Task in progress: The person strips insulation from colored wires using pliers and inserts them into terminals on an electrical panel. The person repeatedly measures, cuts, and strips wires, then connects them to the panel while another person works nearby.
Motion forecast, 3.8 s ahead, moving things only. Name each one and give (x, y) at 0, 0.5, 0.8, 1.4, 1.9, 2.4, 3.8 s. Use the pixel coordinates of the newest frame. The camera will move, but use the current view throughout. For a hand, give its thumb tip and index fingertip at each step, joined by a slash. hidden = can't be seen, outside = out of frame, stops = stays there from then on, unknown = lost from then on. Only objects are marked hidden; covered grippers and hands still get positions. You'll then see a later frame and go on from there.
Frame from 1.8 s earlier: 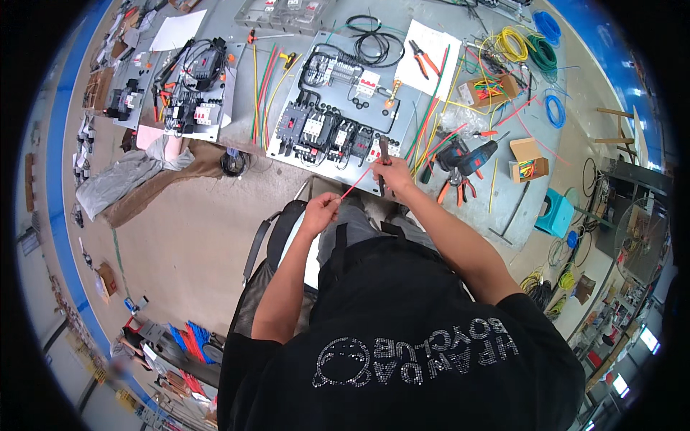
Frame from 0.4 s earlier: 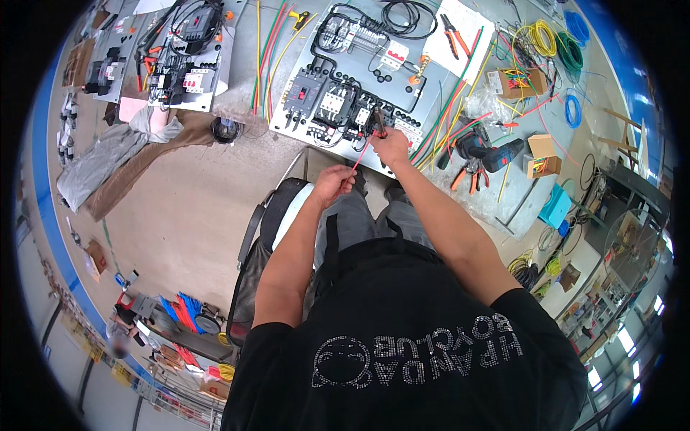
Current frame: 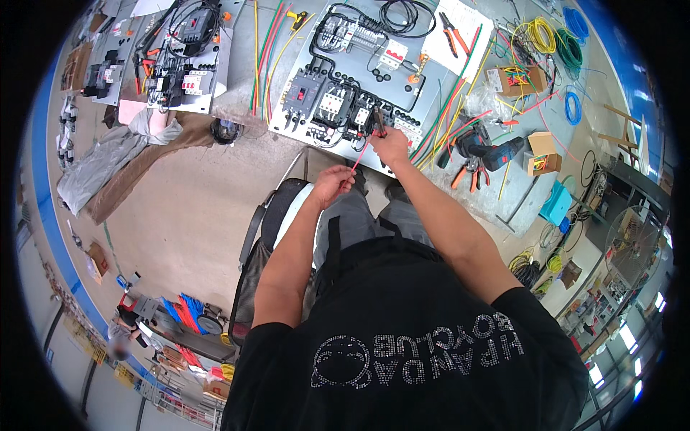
left hand: (351, 171)/(354, 173) (351, 172)/(354, 173) (351, 170)/(353, 173) (353, 172)/(354, 176) (353, 165)/(352, 173) (352, 166)/(352, 172) (331, 168)/(334, 159)

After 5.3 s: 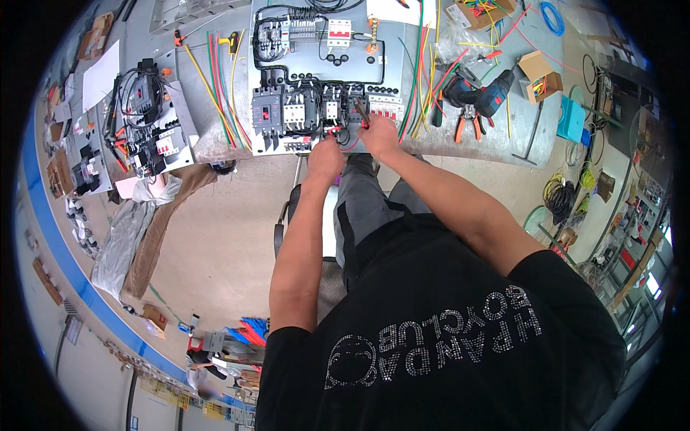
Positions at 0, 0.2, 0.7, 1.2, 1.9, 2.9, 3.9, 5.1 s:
dark metal cutting pliers: (363, 116) (363, 116) (365, 118) (380, 141) (460, 169) (542, 169) (558, 186) (542, 115)
short red wire: (347, 149) (347, 150) (345, 150) (337, 152) (461, 161) (557, 176) (534, 192) (515, 148)
left hand: (334, 149)/(331, 146) (337, 146)/(337, 148) (336, 144)/(339, 150) (340, 156)/(350, 163) (459, 171)/(451, 168) (553, 183)/(549, 178) (529, 198)/(527, 191) (503, 176)/(502, 184)
right hand: (362, 130)/(368, 127) (361, 130)/(368, 127) (361, 131)/(368, 129) (372, 148)/(378, 155) (462, 182)/(462, 154) (537, 174)/(535, 170) (546, 184)/(543, 190) (535, 120)/(515, 114)

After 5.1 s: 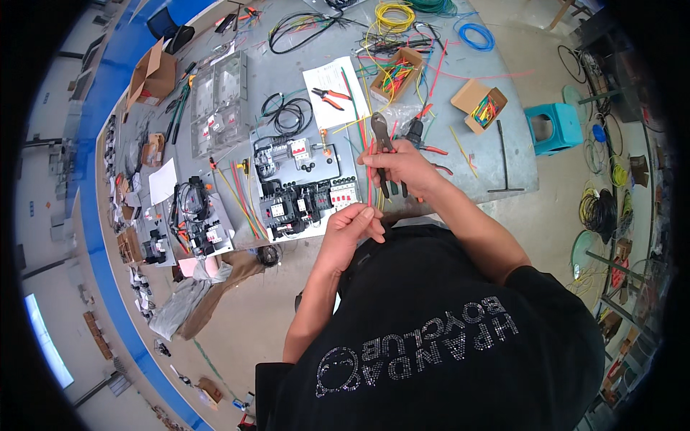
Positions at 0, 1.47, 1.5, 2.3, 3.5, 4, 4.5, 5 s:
dark metal cutting pliers: (384, 149) (362, 173) (363, 175) (309, 101) (386, 191) (368, 156) (353, 112) (353, 121)
short red wire: (370, 185) (340, 188) (340, 190) (290, 120) (381, 220) (356, 183) (332, 140) (337, 148)
long green wire: (307, 89) (329, 83) (330, 83) (268, 72) (330, 150) (345, 108) (355, 126) (350, 117)
left hand: (368, 209)/(379, 216) (259, 124)/(258, 124) (262, 125)/(261, 126) (206, 163)/(206, 163) (197, 134)/(196, 128) (194, 64)/(192, 52) (321, 210)/(329, 208) (321, 201)/(330, 208)
right hand: (366, 158)/(362, 162) (345, 173)/(346, 179) (347, 177)/(348, 182) (295, 103)/(293, 107) (367, 207)/(363, 202) (347, 174)/(354, 175) (334, 115)/(338, 121) (334, 127)/(338, 132)

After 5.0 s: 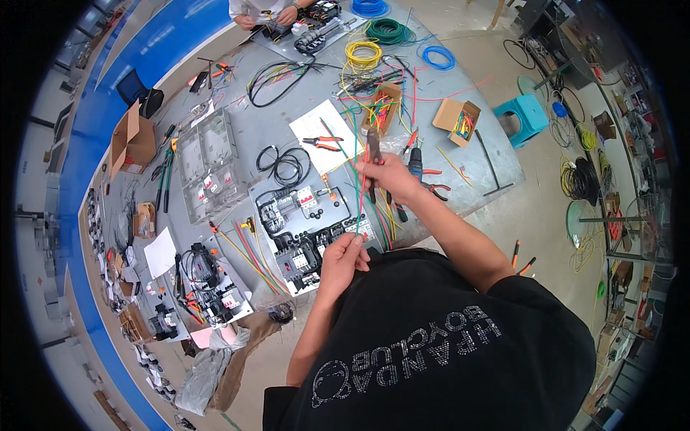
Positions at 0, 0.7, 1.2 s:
dark metal cutting pliers: (374, 157) (366, 198) (364, 198)
short red wire: (363, 185) (358, 220) (356, 221)
long green wire: (357, 156) (351, 163) (355, 142)
right hand: (358, 166)/(361, 170) (353, 213)/(354, 212) (349, 214)/(353, 211)

